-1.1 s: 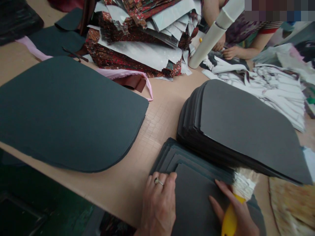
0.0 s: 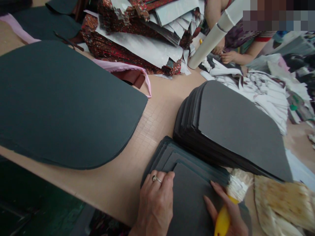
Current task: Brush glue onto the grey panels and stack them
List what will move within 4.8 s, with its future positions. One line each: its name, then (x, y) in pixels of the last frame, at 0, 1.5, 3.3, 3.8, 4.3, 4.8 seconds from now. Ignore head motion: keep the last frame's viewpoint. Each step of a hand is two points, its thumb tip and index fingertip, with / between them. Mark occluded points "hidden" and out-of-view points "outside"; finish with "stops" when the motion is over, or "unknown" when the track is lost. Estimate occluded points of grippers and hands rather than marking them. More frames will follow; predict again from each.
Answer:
yellow-handled glue brush: (231, 203) (228, 213) hidden (133, 147) hidden outside
dark green fabric panel: (64, 104) (64, 104) (47, 107) outside (124, 186) (192, 205)
left hand: (168, 181)/(175, 175) (173, 185)/(185, 177) (91, 149)/(85, 159) unknown
right hand: (205, 199)/(217, 187) (201, 201)/(208, 192) unknown

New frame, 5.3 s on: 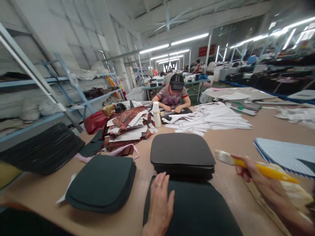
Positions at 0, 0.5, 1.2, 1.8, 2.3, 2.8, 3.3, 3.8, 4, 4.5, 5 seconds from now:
yellow-handled glue brush: (251, 167) (163, 142) (158, 132) (174, 124) (216, 126) (227, 153) (198, 155) (180, 155) (219, 156) (253, 153) (238, 148)
grey rounded panel: (182, 149) (182, 149) (182, 149) (182, 149) (182, 149) (182, 149) (182, 149) (182, 149) (182, 149) (181, 147) (187, 136)
left hand: (169, 191)/(169, 176) (187, 173)/(179, 155) (185, 170)/(178, 155) (188, 172)/(180, 155) (180, 169)/(180, 153) (180, 169)/(180, 153) (153, 151)/(158, 143) (151, 154)/(158, 145) (153, 155)/(159, 146) (158, 157)/(161, 148) (157, 135)/(161, 132)
right hand: (243, 162)/(232, 160) (156, 144)/(157, 145) (153, 133)/(156, 136) (169, 124)/(172, 127) (211, 126)/(211, 131) (220, 152)/(218, 152) (189, 152)/(188, 153) (173, 153)/(176, 158) (211, 153)/(217, 161) (241, 149)/(236, 149) (221, 155)/(224, 143)

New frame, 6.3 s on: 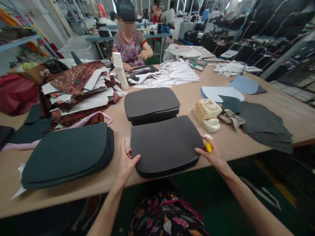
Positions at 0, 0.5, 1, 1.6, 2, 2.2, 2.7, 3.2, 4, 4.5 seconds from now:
yellow-handled glue brush: (208, 143) (207, 148) (204, 149) (198, 144) stops
right hand: (197, 149)/(201, 138) (196, 152)/(200, 140) (195, 153)/(198, 140) (191, 150)/(192, 136) (193, 146)/(195, 135) (193, 147)/(194, 134) (195, 149)/(192, 134) (192, 150)/(192, 137) stops

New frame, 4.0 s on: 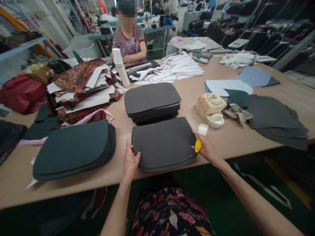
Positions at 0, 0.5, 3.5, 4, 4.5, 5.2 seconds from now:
yellow-handled glue brush: (200, 139) (200, 139) hidden hidden (217, 133) (187, 136)
left hand: (140, 152)/(127, 138) (139, 151)/(129, 138) (176, 119)/(174, 122) (176, 119)/(175, 122) (175, 123)/(177, 116) (143, 148)/(145, 141)

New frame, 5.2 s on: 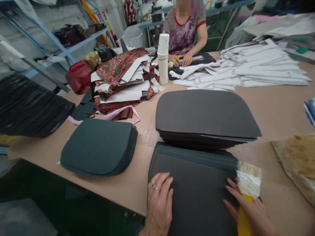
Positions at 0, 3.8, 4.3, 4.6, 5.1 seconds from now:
yellow-handled glue brush: (247, 199) hidden (101, 146) (105, 172) (276, 223)
dark green fabric panel: (97, 145) (72, 160) (59, 158) (38, 193) (198, 210)
left hand: (165, 188)/(172, 179) (87, 170)/(92, 176) (79, 184)/(84, 174) unknown

